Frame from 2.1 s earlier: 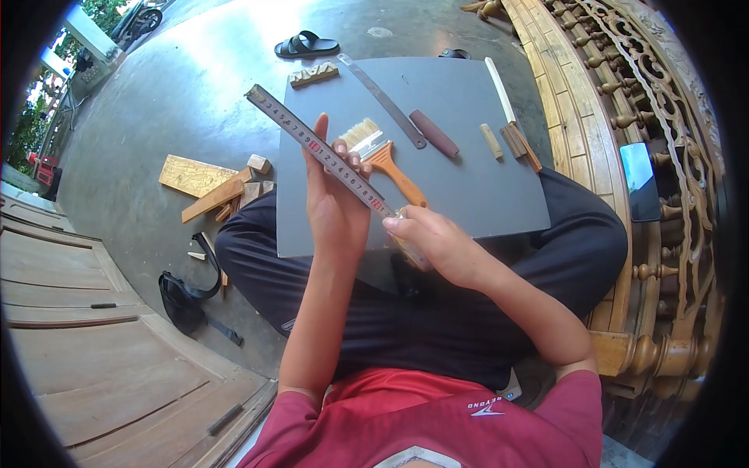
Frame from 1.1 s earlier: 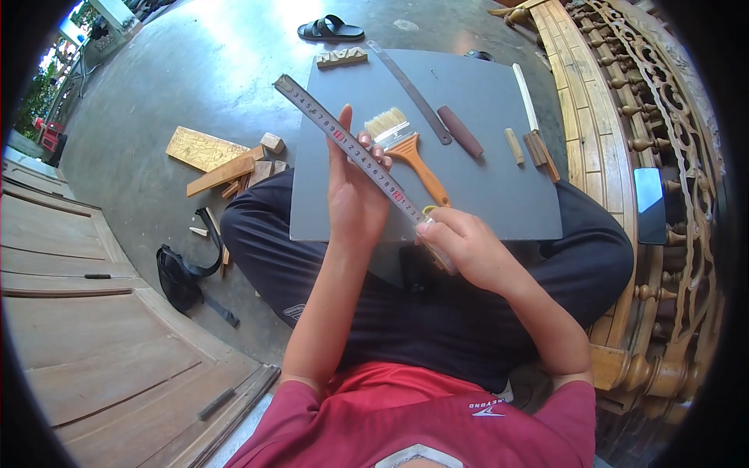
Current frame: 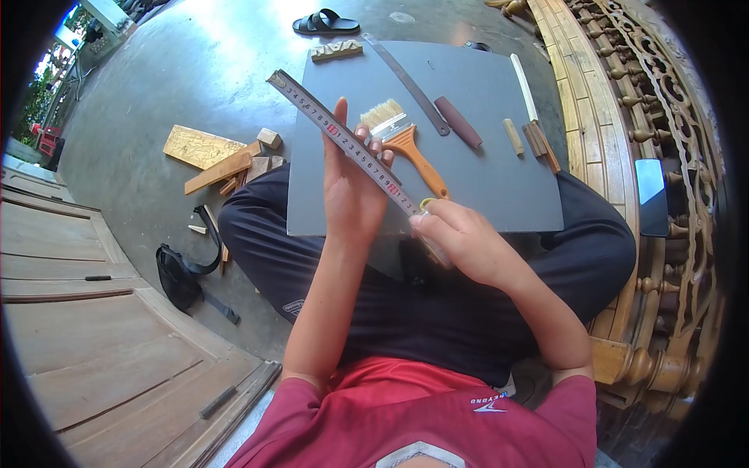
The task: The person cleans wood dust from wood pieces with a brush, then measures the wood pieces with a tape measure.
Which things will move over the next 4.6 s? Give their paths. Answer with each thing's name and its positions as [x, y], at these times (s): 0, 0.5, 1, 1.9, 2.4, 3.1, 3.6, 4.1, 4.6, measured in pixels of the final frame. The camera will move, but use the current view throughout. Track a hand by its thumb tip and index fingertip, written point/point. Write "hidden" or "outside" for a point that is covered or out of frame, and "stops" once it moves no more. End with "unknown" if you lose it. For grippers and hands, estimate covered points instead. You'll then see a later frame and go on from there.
yellow tape measure: [429, 239] [428, 229] [425, 221] [420, 226] [420, 226] [419, 226] [422, 224] [422, 229] [426, 232]
left hand: [325, 134]/[342, 102] [323, 137]/[333, 106] [315, 140]/[330, 113] stops
right hand: [415, 216]/[433, 238] [408, 227]/[425, 212] [405, 231]/[421, 211] [405, 231]/[420, 210] [405, 231]/[420, 212] [404, 232]/[420, 211] [411, 233]/[422, 198] [412, 234]/[413, 220] [414, 240]/[415, 227]

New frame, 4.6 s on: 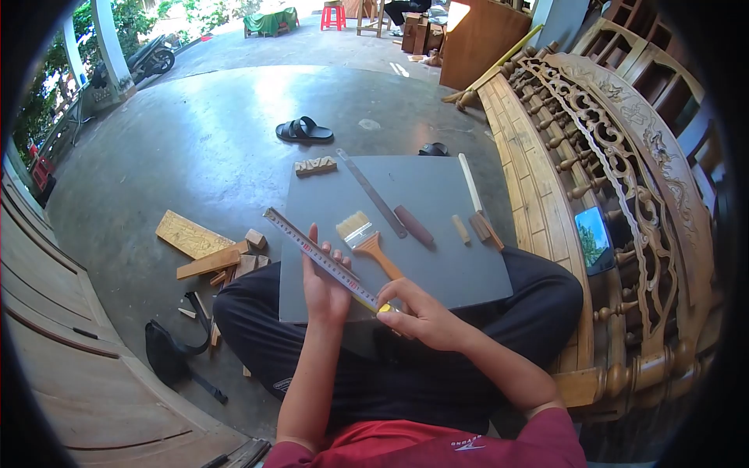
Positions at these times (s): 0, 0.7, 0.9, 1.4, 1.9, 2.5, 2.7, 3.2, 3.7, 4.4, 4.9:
right hand: [382, 317]/[383, 309] [383, 317]/[382, 310] [383, 313]/[381, 309] [382, 310]/[377, 308] [379, 320]/[373, 313] [381, 305]/[377, 310] [385, 300]/[380, 307] [394, 301]/[385, 312] [394, 294]/[384, 298] [383, 308]/[380, 302] [382, 305]/[378, 298]

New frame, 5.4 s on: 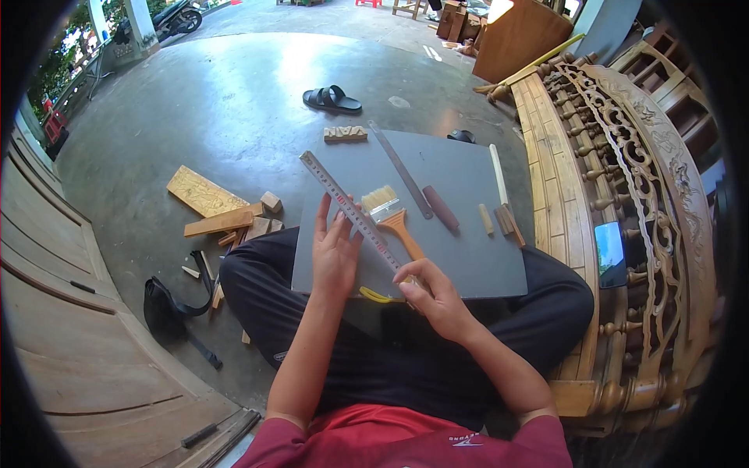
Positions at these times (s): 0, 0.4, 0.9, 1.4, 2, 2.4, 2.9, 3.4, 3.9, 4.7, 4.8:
left hand: [339, 215]/[329, 194] [335, 214]/[330, 194] [327, 212]/[331, 192] [323, 210]/[330, 192] [322, 211]/[330, 192] [323, 209]/[331, 193] [327, 210]/[330, 192] stops

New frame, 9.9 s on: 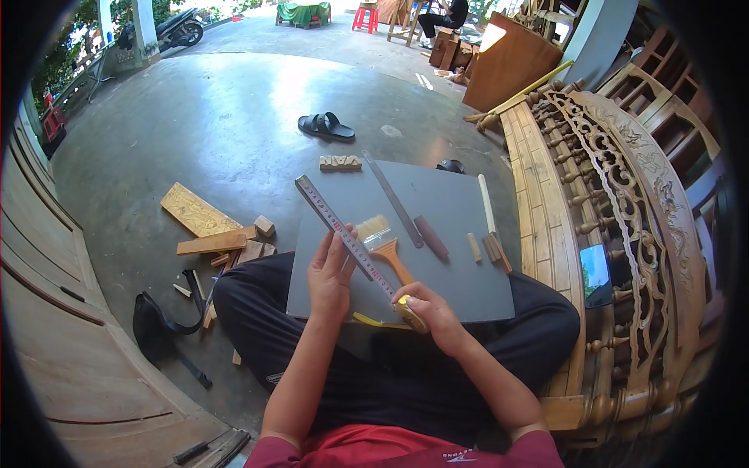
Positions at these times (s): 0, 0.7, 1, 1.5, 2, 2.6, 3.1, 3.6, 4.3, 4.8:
long dark brown wood strip: [334, 230] [333, 231] [332, 231] [333, 231] [337, 233] [344, 234] [345, 233] [354, 234] [363, 236] [363, 236]
left hand: [335, 237]/[338, 224] [334, 237]/[339, 226] [334, 238]/[340, 226] [334, 237]/[339, 225] [338, 238]/[344, 227] [344, 240]/[350, 231] [347, 240]/[351, 232] [356, 243]/[357, 235] [366, 246]/[364, 234] [367, 246]/[363, 234]
right hand: [410, 299]/[394, 302] [411, 300]/[396, 304] [411, 301]/[396, 304] [408, 302]/[397, 305] [411, 300]/[396, 299] [399, 320]/[391, 298] [399, 317]/[396, 301] stops

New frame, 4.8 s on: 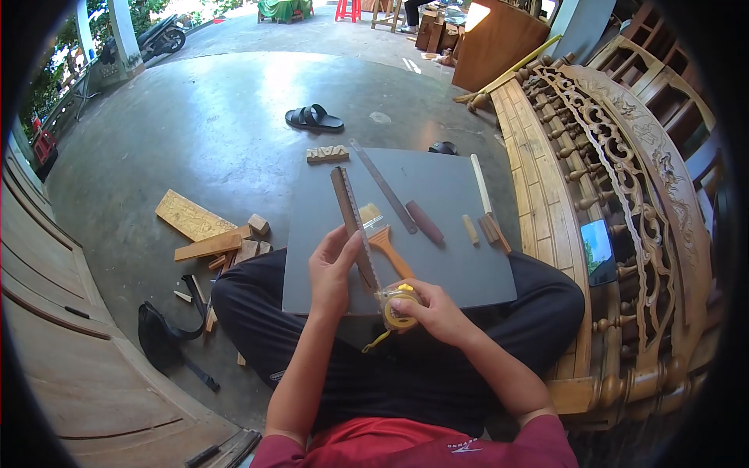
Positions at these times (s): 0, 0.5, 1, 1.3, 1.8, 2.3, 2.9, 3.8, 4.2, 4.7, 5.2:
yellow tape measure: [401, 307] [402, 306] [399, 304] [398, 298] [409, 285] [420, 273] [427, 266] [445, 177] [440, 198] [440, 198] hidden
long dark brown wood strip: [352, 226] [364, 226] [375, 227] [393, 235] [400, 243] [405, 245] [405, 248] [359, 234] [349, 229] [343, 222] [314, 228]
paint brush with orange handle: [380, 238] [380, 238] [380, 238] [380, 238] [380, 238] [380, 238] [380, 238] [380, 238] [380, 238] [391, 235] [328, 200]
right hand: [393, 301]/[384, 294] [394, 300]/[385, 294] [395, 297]/[387, 289] [398, 289]/[390, 280] [412, 275]/[404, 267] [425, 264]/[416, 257] [434, 257]/[426, 250] [439, 185]/[439, 166] [408, 219]/[410, 201] [412, 244]/[425, 235] [379, 203]/[373, 190]

